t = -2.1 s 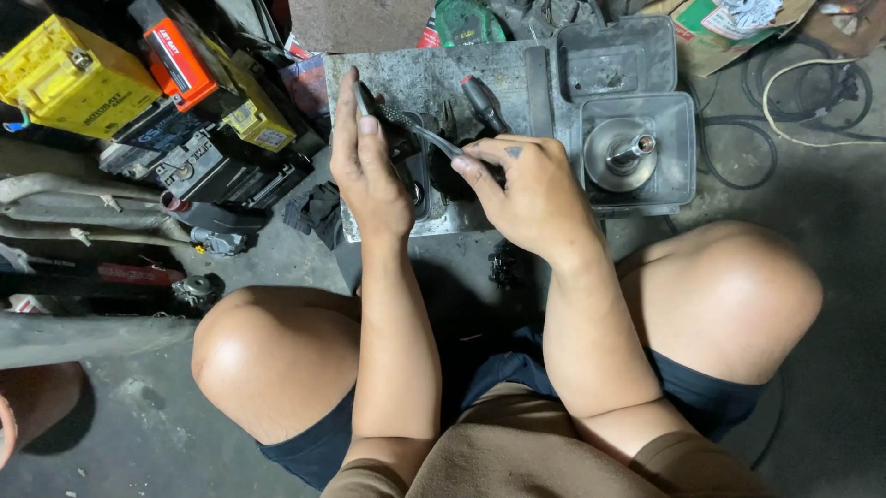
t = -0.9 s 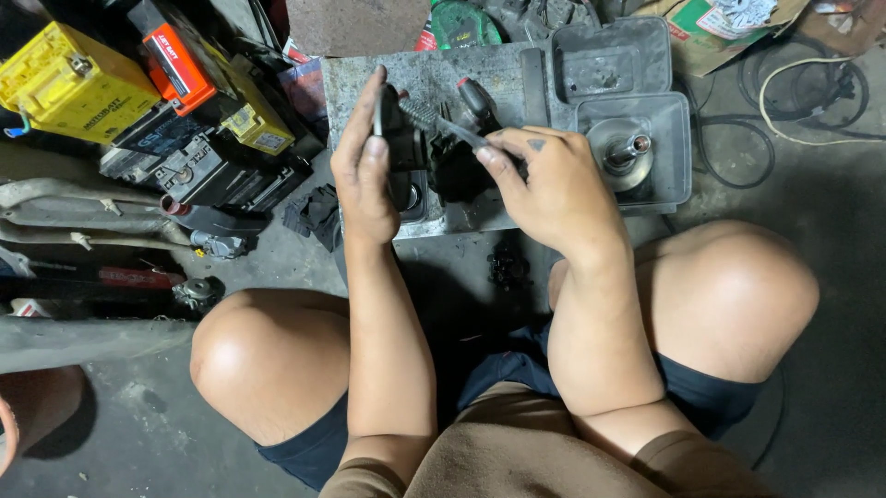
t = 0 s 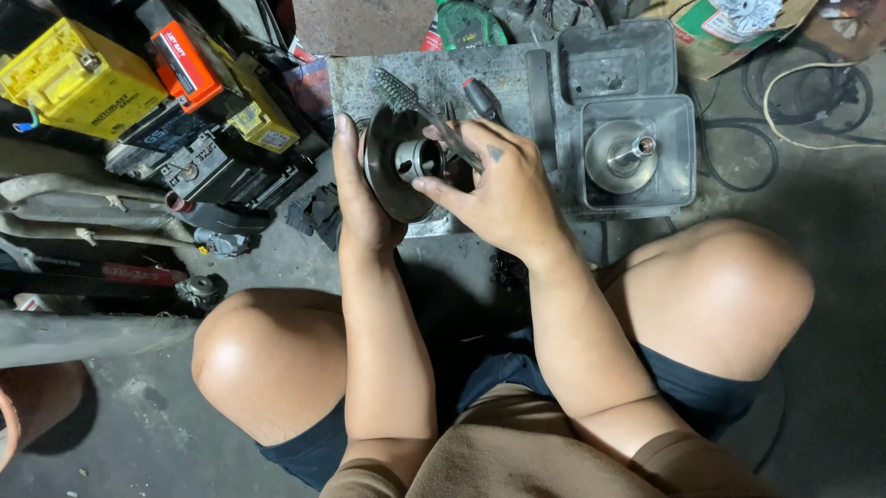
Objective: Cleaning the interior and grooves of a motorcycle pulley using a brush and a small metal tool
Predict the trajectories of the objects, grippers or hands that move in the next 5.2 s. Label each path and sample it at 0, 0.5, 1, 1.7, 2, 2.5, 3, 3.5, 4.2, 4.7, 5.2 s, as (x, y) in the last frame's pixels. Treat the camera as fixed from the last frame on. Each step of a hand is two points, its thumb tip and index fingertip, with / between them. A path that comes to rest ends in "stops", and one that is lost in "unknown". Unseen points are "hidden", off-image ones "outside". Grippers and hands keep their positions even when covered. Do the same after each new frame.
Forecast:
round metal pulley half with slotted hub: (403, 163) (408, 137) (397, 138) (354, 144) (347, 144) (323, 143) (341, 141) (346, 138) (344, 139) (367, 148) (374, 156)
dark grey toothbrush: (433, 122) (473, 86) (464, 88) (424, 168) (424, 167) (436, 125) (412, 171) (408, 175) (428, 179) (446, 149) (437, 134)
left hand: (341, 124)/(403, 104) (432, 152)/(381, 82) (444, 171)/(372, 74) (330, 164)/(309, 69) (307, 159)/(299, 70) (261, 157)/(259, 81) (276, 151)/(282, 77) (282, 155)/(283, 75) (265, 154)/(292, 75) (293, 128)/(337, 71) (296, 132)/(354, 68)
right hand: (424, 186)/(427, 137) (439, 148)/(446, 125) (434, 135)/(436, 140) (453, 171)/(443, 179) (456, 175)/(441, 166) (470, 133)/(465, 146) (450, 180)/(442, 187) (429, 184)/(430, 176) (459, 184)/(453, 190) (473, 157)/(471, 153) (470, 144)/(467, 139)

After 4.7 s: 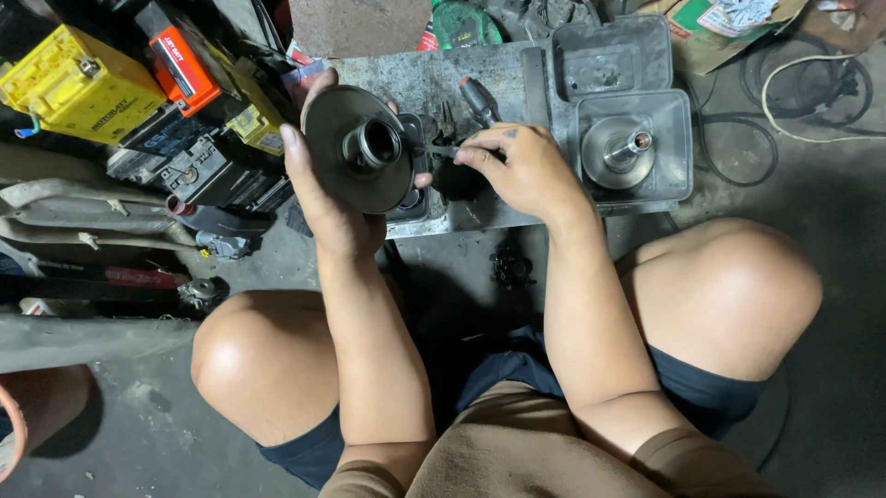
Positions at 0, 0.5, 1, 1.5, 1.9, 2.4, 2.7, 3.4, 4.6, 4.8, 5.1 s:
round metal pulley half with slotted hub: (360, 149) (366, 157) (337, 154) (330, 152) (348, 158) (367, 165) (360, 164) (337, 147) (350, 144) (349, 145) (335, 147)
dark grey toothbrush: (440, 149) (431, 134) (430, 162) (424, 189) (436, 162) (422, 140) (427, 143) (428, 182) (434, 162) (427, 169) (433, 157)
left hand: (284, 131)/(328, 73) (287, 136)/(345, 70) (253, 145)/(300, 77) (252, 148)/(286, 75) (272, 140)/(321, 79) (293, 135)/(358, 85) (291, 136)/(346, 82) (294, 146)/(290, 68) (339, 130)/(310, 74) (339, 132)/(309, 75) (298, 138)/(290, 77)
right hand: (467, 156)/(465, 152) (464, 144)/(460, 139) (460, 165)/(457, 164) (457, 192)/(455, 197) (466, 166)/(460, 168) (453, 144)/(454, 137) (461, 151)/(456, 147) (460, 187)/(456, 194) (469, 176)/(466, 146) (455, 172)/(448, 192) (475, 172)/(458, 145)

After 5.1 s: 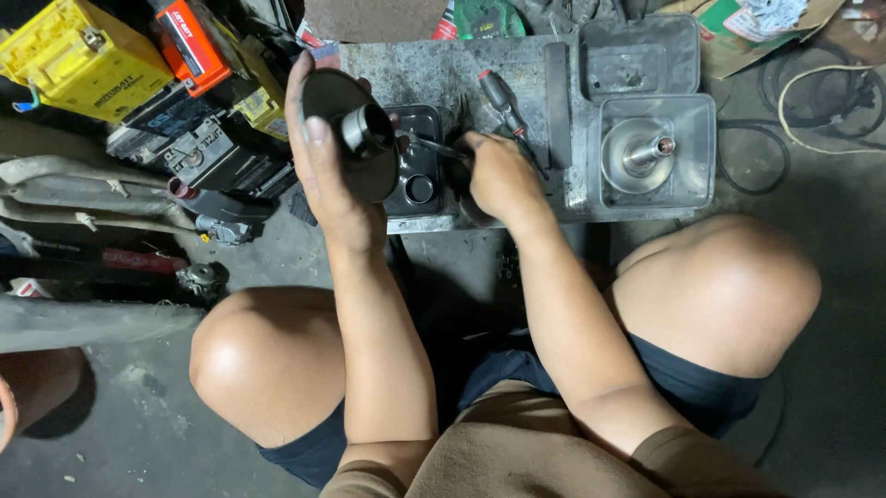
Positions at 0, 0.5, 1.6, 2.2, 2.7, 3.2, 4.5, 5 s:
round metal pulley half with slotted hub: (350, 136) (333, 136) (339, 134) (336, 134) (343, 139) (346, 133) (330, 139) (323, 141)
dark grey toothbrush: (443, 149) (439, 155) (429, 166) (433, 164) (443, 149) (404, 184) (430, 160) (439, 123)
left hand: (315, 125)/(306, 59) (283, 136)/(274, 68) (268, 132)/(287, 63) (257, 144)/(281, 63) (262, 153)/(290, 62) (269, 156)/(285, 62) (259, 155)/(268, 71) (248, 164)/(258, 79)
right hand: (486, 166)/(469, 138) (473, 169)/(463, 161) (466, 178)/(452, 166) (469, 170)/(459, 156) (473, 156)/(466, 146) (448, 203)/(438, 189) (467, 170)/(455, 164) (471, 138)/(469, 147)

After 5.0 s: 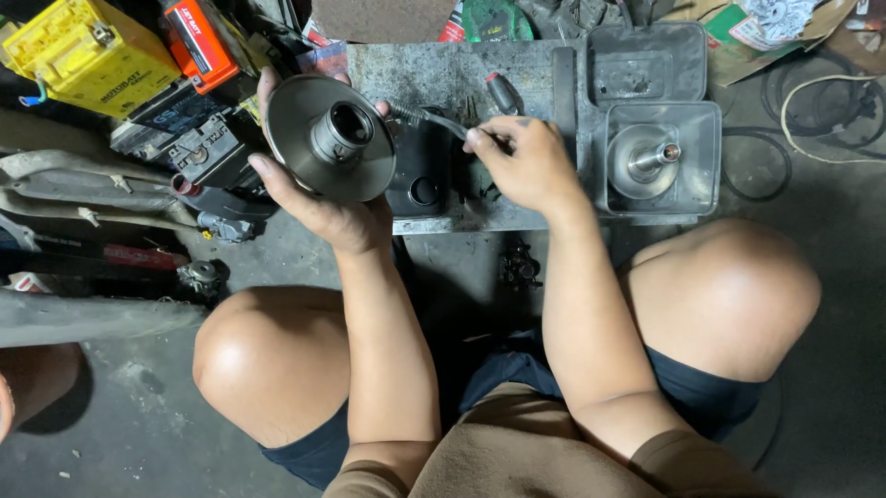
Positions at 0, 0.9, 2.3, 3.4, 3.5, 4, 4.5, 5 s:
round metal pulley half with slotted hub: (331, 138) (345, 132) (373, 135) (352, 132) (350, 132) (359, 133) (347, 139) (341, 134)
dark grey toothbrush: (446, 123) (423, 175) (449, 122) (424, 191) (425, 188) (441, 151) (432, 184) (419, 194)
left hand: (256, 159)/(268, 74) (265, 161)/(281, 67) (293, 136)/(336, 54) (298, 166)/(292, 63) (289, 168)/(290, 68) (295, 155)/(301, 66) (282, 169)/(281, 86) (276, 161)/(273, 77)
right hand: (477, 139)/(475, 148) (456, 182)/(453, 175) (486, 135)/(477, 124) (455, 202)/(445, 217) (455, 201)/(449, 213) (470, 162)/(461, 158) (454, 200)/(455, 219) (446, 205)/(438, 227)

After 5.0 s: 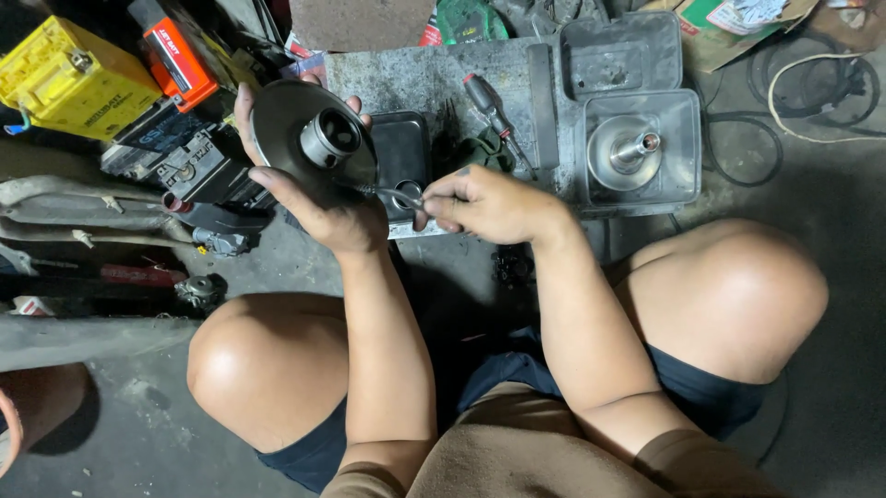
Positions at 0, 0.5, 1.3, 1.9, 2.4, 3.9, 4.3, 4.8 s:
round metal pulley half with slotted hub: (316, 144) (329, 144) (340, 141) (315, 142) (340, 142) (302, 151) (316, 149) (346, 145)
dark grey toothbrush: (401, 198) (418, 177) (422, 143) (418, 183) (425, 147) (417, 133) (418, 165) (423, 137)
left hand: (250, 174)/(245, 92) (263, 170)/(267, 88) (277, 151)/(283, 80) (250, 160)/(247, 86) (282, 151)/(284, 77) (227, 179)/(234, 94) (248, 178)/(251, 95) (282, 155)/(295, 79)
right hand: (429, 207)/(422, 230) (443, 189)/(435, 204) (446, 155)/(443, 145) (444, 194)/(431, 207) (448, 160)/(446, 151) (448, 144)/(447, 150) (446, 178)/(446, 188) (446, 149)/(451, 144)

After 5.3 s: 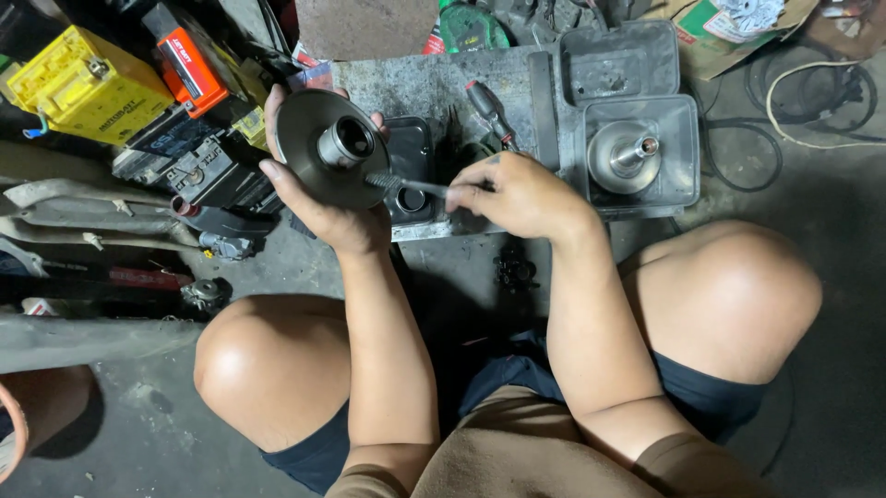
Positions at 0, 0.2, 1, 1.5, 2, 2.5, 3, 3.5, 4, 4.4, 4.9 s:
round metal pulley half with slotted hub: (334, 148) (336, 148) (345, 148) (336, 146) (340, 143) (340, 147) (344, 149) (328, 150) (338, 150) (336, 148) (363, 142)
dark grey toothbrush: (426, 187) (423, 184) (428, 146) (426, 182) (425, 192) (418, 200) (410, 186) (403, 187) (406, 200) (417, 199) (424, 186)
left hand: (262, 163)/(278, 90) (261, 163)/(281, 85) (279, 156)/(301, 77) (291, 167)/(282, 87) (307, 174)/(288, 86) (293, 177)/(279, 94) (282, 182)/(286, 98) (265, 181)/(260, 101) (276, 175)/(275, 100) (282, 177)/(273, 98) (347, 179)/(326, 88)
right hand: (459, 198)/(453, 208) (453, 194)/(448, 206) (452, 155)/(448, 156) (455, 192)/(454, 210) (452, 202)/(447, 221) (443, 207)/(435, 222) (435, 195)/(434, 206) (430, 195)/(427, 185) (430, 211)/(432, 223) (440, 209)/(438, 229) (443, 200)/(441, 215)

